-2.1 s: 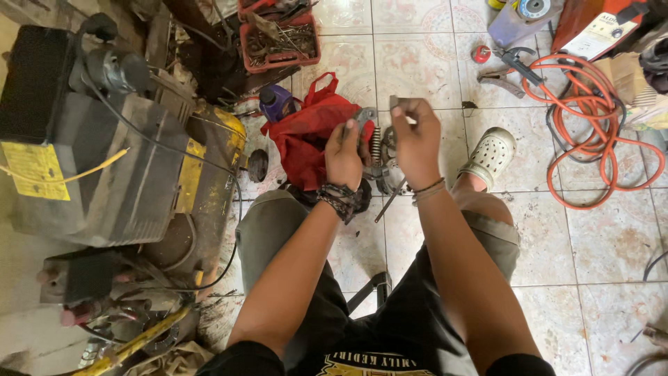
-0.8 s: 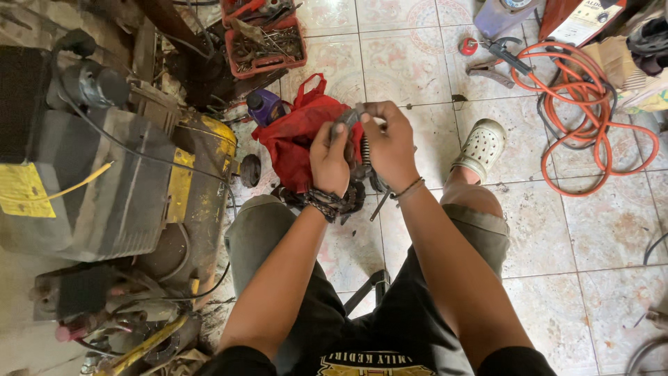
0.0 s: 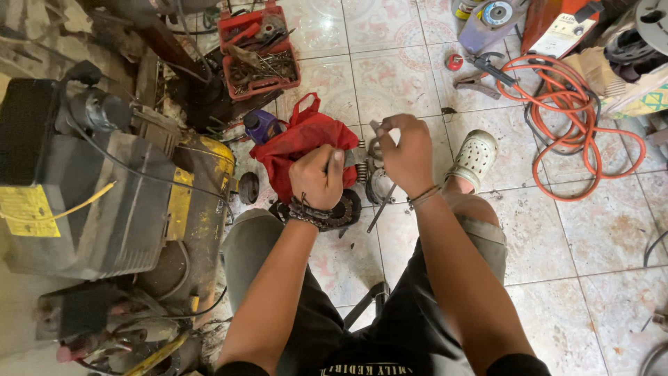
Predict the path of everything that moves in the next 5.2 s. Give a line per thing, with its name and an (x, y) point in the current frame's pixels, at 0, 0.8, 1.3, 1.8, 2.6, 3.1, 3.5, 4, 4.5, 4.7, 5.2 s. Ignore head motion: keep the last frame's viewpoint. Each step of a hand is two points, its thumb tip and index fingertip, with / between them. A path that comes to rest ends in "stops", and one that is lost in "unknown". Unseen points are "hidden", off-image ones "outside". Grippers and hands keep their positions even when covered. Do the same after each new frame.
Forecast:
curved grey metal brake shoe: (336, 162) (333, 156) (337, 156) (338, 151) (334, 151) (336, 153) (331, 149) (329, 148) (335, 152) stops
small folded strip of sandpaper: (377, 128) (359, 148) (362, 148) (363, 152) (359, 150) (359, 152) (356, 150) (352, 149) (357, 158) (359, 160) (367, 152)
left hand: (333, 147)/(333, 175) (335, 143)/(332, 164) (338, 145)/(335, 165) (332, 145)/(331, 160) (331, 146)/(329, 162) (329, 146)/(332, 164) (324, 144)/(328, 159) (316, 141)/(321, 162) (332, 145)/(326, 165) stops
right hand: (382, 127)/(383, 124) (363, 151)/(362, 152) (366, 149)/(362, 152) (365, 155)/(362, 158) (364, 153)/(363, 153) (359, 150)/(357, 149) (356, 151)/(355, 150) (359, 151)/(351, 159) (366, 163)/(359, 166) (369, 164)/(363, 165) (369, 156)/(365, 142)

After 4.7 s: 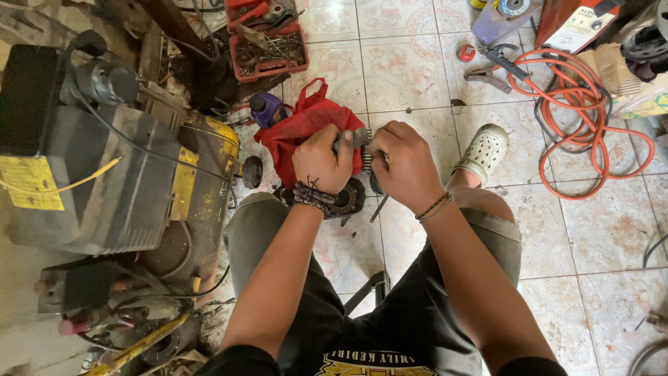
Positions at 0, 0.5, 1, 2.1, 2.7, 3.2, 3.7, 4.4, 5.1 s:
curved grey metal brake shoe: (348, 139) (348, 140) (345, 137) (345, 148) (334, 139) (360, 148) (364, 149) (346, 124) (354, 130)
small folded strip of sandpaper: (369, 146) (379, 138) (371, 140) (373, 140) (391, 141) (405, 122) (405, 133) (407, 117) (406, 119)
left hand: (347, 132)/(338, 151) (346, 131)/(340, 153) (341, 128)/(336, 151) (353, 135)/(346, 154) (336, 129)/(335, 149) (369, 158)/(364, 142) (369, 158)/(367, 143) (378, 154)/(382, 139) (346, 131)/(350, 123)
right hand: (379, 151)/(373, 152) (381, 143)/(377, 128) (375, 143)/(366, 138) (376, 140)/(370, 136) (392, 140)/(381, 138) (411, 126)/(402, 117) (403, 137)/(395, 131) (412, 121)/(406, 127) (394, 122)/(394, 139)

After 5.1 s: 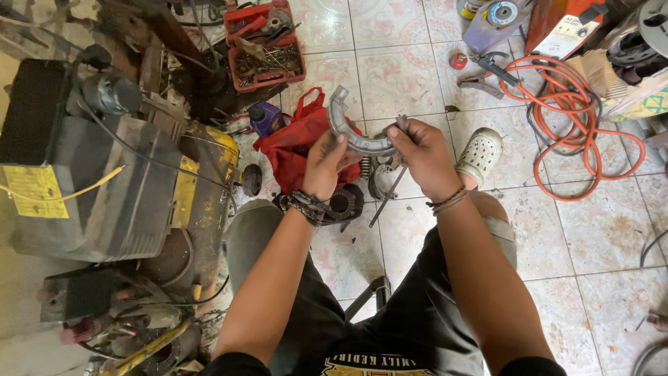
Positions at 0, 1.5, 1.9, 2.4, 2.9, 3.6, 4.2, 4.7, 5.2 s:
curved grey metal brake shoe: (352, 136) (333, 125) (333, 126) (329, 127) (332, 128) (326, 129) (328, 134) (323, 126) (336, 133)
small folded strip of sandpaper: (402, 123) (382, 142) (376, 139) (384, 137) (378, 142) (385, 139) (366, 141) (374, 139) (371, 142)
left hand: (344, 137)/(347, 129) (331, 133)/(332, 122) (332, 134)/(334, 123) (326, 133)/(330, 122) (332, 133)/(334, 127) (327, 133)/(329, 127) (333, 135)/(329, 129) (323, 133)/(325, 127) (341, 140)/(332, 124)
right hand: (390, 126)/(391, 143) (380, 143)/(381, 143) (379, 141)/(379, 142) (388, 137)/(394, 152) (379, 146)/(384, 144) (387, 137)/(384, 140) (366, 139)/(365, 147) (368, 141)/(372, 141) (371, 143)/(370, 144)

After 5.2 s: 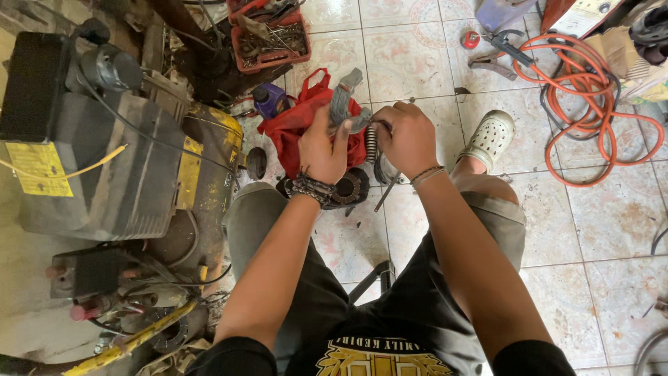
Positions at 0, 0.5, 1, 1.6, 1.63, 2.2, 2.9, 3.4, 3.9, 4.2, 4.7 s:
small folded strip of sandpaper: (378, 123) (368, 126) (379, 121) (386, 115) (386, 115) (379, 118) (395, 120) (376, 118) (374, 124) (383, 123) (379, 129)
left hand: (346, 120)/(337, 104) (341, 116)/(326, 98) (350, 124)/(341, 108) (330, 115)/(332, 107) (331, 115)/(333, 107) (339, 118)/(337, 100) (353, 128)/(346, 110) (345, 121)/(344, 106) (349, 120)/(342, 103) (344, 118)/(344, 106) (355, 123)/(351, 116)
right hand: (377, 124)/(377, 125) (368, 129)/(371, 128) (378, 122)/(377, 125) (383, 121)/(388, 116) (384, 121)/(389, 118) (385, 121)/(388, 121) (393, 125)/(396, 122) (380, 120)/(385, 123) (377, 126)/(382, 131) (382, 129)/(391, 134) (376, 130)/(379, 137)

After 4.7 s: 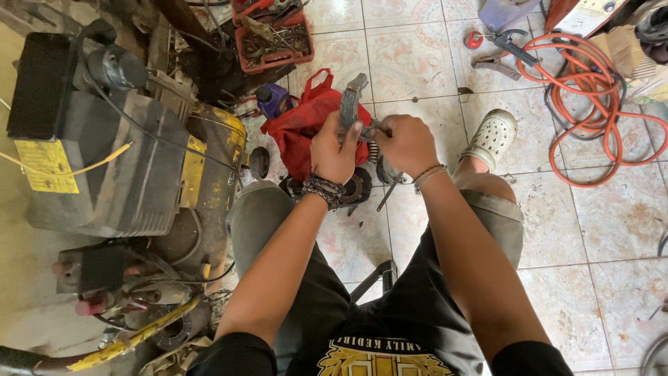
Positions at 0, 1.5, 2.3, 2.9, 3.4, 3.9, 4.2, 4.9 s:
curved grey metal brake shoe: (350, 113) (333, 110) stops
small folded strip of sandpaper: (380, 128) (376, 123) (379, 124) (395, 107) (378, 122) (380, 118) stops
left hand: (356, 122)/(352, 115) (333, 113)/(336, 113) (336, 112)/(339, 111) (333, 109)/(336, 110) (335, 111)/(338, 113) (341, 112)/(343, 113) (338, 114)/(342, 114) (334, 116)/(339, 114)
right hand: (377, 129)/(380, 136) (376, 129)/(379, 124) (375, 124)/(373, 127) (391, 110)/(394, 105) (372, 127)/(373, 119) (372, 120)/(373, 118) stops

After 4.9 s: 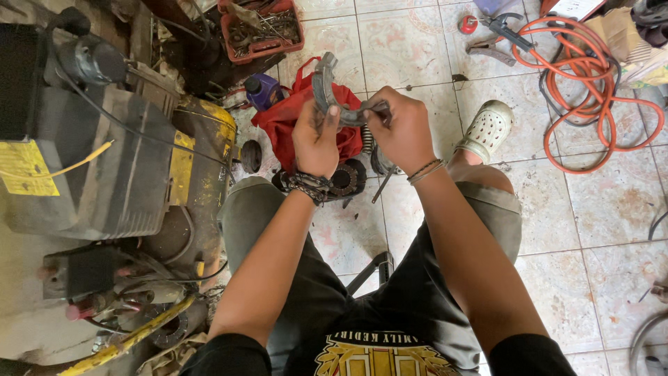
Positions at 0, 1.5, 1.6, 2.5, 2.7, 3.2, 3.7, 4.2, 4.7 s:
curved grey metal brake shoe: (328, 101) (338, 98) (333, 99) (331, 98) (333, 98) (335, 100) (338, 101) stops
small folded strip of sandpaper: (374, 109) (388, 106) (394, 105) (370, 113) (383, 109) (375, 109) (381, 109) (368, 109) (378, 124)
left hand: (327, 108)/(332, 106) (337, 111)/(339, 93) (333, 110)/(333, 91) (332, 112)/(332, 95) (334, 111)/(333, 94) (336, 111)/(336, 93) (337, 112)/(336, 94) (343, 113)/(344, 97) (341, 109)/(345, 99)
right hand: (368, 110)/(369, 108) (374, 106)/(378, 111) (390, 97)/(393, 103) (360, 111)/(363, 112) (376, 106)/(382, 108) (369, 107)/(371, 114) (380, 106)/(380, 113) (368, 108)/(370, 114) (376, 123)/(377, 123)

